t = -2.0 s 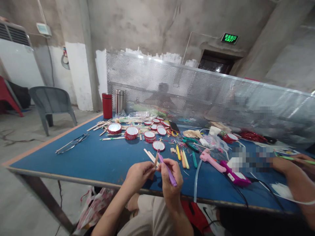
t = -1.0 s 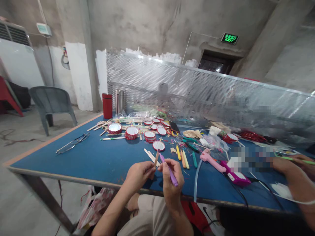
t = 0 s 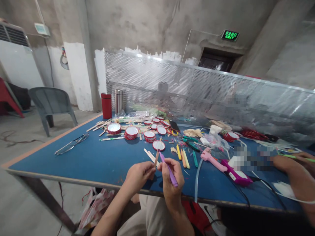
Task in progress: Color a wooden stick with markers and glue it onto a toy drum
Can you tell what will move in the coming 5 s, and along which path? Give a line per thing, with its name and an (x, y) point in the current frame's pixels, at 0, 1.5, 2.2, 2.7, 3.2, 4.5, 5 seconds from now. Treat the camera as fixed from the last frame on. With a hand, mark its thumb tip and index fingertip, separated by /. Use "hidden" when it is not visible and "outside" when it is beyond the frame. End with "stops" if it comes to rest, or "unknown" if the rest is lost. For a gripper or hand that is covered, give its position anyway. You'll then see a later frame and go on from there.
purple marker: (169, 170) (170, 169) (189, 156) (188, 153) hidden (185, 157) (185, 157)
pale green marker: (183, 159) (183, 159) (183, 159) (183, 159) (182, 155) (162, 171) (160, 169)
right hand: (165, 164)/(164, 162) (167, 164)/(166, 161) (193, 156)/(186, 151) (190, 154)/(188, 153) (185, 158)/(185, 154) (164, 164)/(159, 161) (160, 163)/(159, 160)

